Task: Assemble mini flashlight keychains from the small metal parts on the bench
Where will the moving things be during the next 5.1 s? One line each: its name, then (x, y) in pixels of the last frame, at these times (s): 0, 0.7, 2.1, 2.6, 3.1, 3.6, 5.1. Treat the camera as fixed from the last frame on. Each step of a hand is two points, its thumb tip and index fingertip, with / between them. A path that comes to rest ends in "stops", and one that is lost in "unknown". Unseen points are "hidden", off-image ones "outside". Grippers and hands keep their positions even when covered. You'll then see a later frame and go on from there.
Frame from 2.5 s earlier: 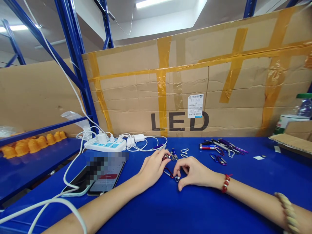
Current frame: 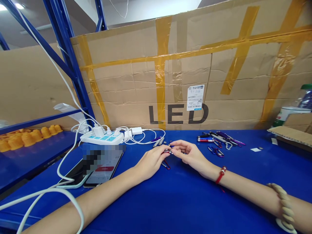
red mini flashlight body: (166, 151) (166, 149) (168, 157) (168, 154) (167, 153) (169, 158) (167, 151)
small metal flashlight cap: (170, 151) (169, 150) (171, 157) (171, 155) (170, 153) (173, 158) (170, 151)
left hand: (168, 153)/(173, 151) (166, 150)/(171, 148) (169, 158)/(173, 158) (168, 156)/(172, 155) (169, 155)/(173, 153) (169, 160)/(173, 160) (167, 153)/(173, 151)
right hand: (171, 150)/(169, 146) (171, 153)/(170, 150) (172, 158)/(177, 162) (171, 156)/(179, 158) (171, 153)/(176, 156) (172, 160)/(180, 163) (172, 153)/(170, 151)

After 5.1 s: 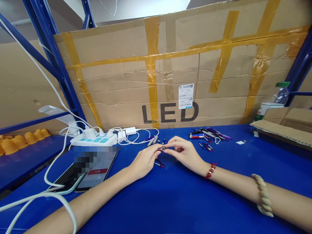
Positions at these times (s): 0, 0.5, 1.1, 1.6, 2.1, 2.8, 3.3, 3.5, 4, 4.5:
red mini flashlight body: (160, 150) (162, 156) (162, 153) (162, 151) (162, 150) (161, 149) (162, 155) (162, 156) (161, 154) (160, 153)
small metal flashlight cap: (163, 149) (166, 157) (165, 153) (164, 151) (164, 150) (163, 149) (165, 156) (165, 156) (165, 154) (164, 152)
left hand: (160, 151)/(166, 148) (162, 158)/(167, 157) (161, 155)/(165, 153) (161, 153)/(165, 149) (161, 153)/(166, 148) (159, 152)/(165, 149) (162, 156)/(165, 157) (162, 157)/(166, 158) (162, 156)/(166, 156) (162, 155)/(165, 154)
right hand: (164, 150)/(163, 149) (166, 157)/(172, 160) (165, 154)/(172, 156) (164, 150)/(171, 154) (163, 150)/(169, 153) (164, 151)/(163, 149) (165, 157)/(167, 158) (166, 158)/(167, 159) (165, 156)/(171, 158) (164, 152)/(168, 155)

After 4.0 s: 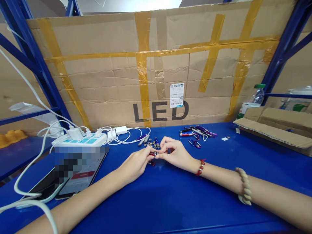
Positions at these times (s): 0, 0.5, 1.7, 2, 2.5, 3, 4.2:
red mini flashlight body: (152, 153) (151, 152) (152, 149) (152, 148) (151, 147) (151, 148) (152, 154)
small metal flashlight cap: (155, 153) (154, 151) (154, 148) (154, 147) (154, 146) (154, 148) (155, 154)
left hand: (153, 155)/(157, 155) (153, 154)/(156, 153) (152, 151)/(156, 146) (152, 150)/(156, 145) (151, 149)/(155, 145) (151, 150)/(155, 146) (153, 155)/(155, 156)
right hand: (155, 155)/(161, 157) (154, 151)/(158, 154) (155, 147)/(159, 152) (155, 148)/(158, 152) (155, 148)/(157, 149) (155, 150)/(155, 149) (155, 155)/(158, 157)

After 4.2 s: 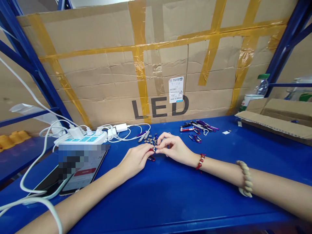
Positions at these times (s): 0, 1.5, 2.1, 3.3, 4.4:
left hand: (152, 151)/(155, 152) (151, 147)/(156, 144) (151, 148)/(158, 145) (152, 150)/(152, 153) (152, 148)/(156, 144)

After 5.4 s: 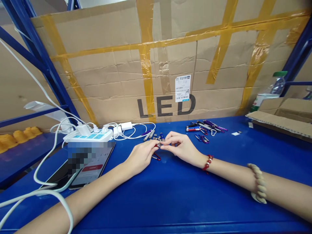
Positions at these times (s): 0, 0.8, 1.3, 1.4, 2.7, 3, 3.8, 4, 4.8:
left hand: (157, 147)/(162, 145) (158, 151)/(160, 151) (157, 144)/(158, 141) (157, 144)/(158, 141) (158, 144)/(159, 142) (157, 144)/(159, 142) (158, 146)/(160, 142) (157, 146)/(160, 141) (160, 148)/(162, 145)
right hand: (161, 147)/(161, 146) (159, 151)/(164, 153) (169, 133)/(172, 135) (170, 134)/(172, 136) (163, 148)/(162, 148) (163, 147)/(159, 143) (162, 149)/(160, 149) (163, 142)/(161, 142) (161, 145)/(163, 145)

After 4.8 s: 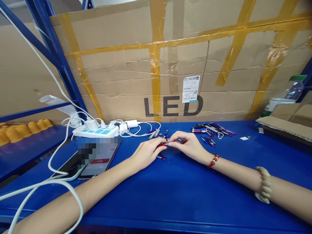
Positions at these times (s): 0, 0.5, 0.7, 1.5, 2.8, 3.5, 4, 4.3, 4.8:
left hand: (166, 147)/(168, 144) (165, 147)/(168, 144) (164, 146)/(168, 143) (163, 145)/(169, 143) (165, 148)/(168, 145) (164, 149)/(167, 151) (164, 150)/(169, 149) (164, 149)/(168, 147) (164, 148)/(168, 145)
right hand: (168, 144)/(169, 143) (166, 146)/(168, 144) (166, 145)/(167, 144) (167, 149)/(167, 147) (165, 149)/(170, 150) (167, 149)/(169, 149) (167, 152)/(172, 153) (166, 151)/(171, 152) (166, 149)/(169, 149)

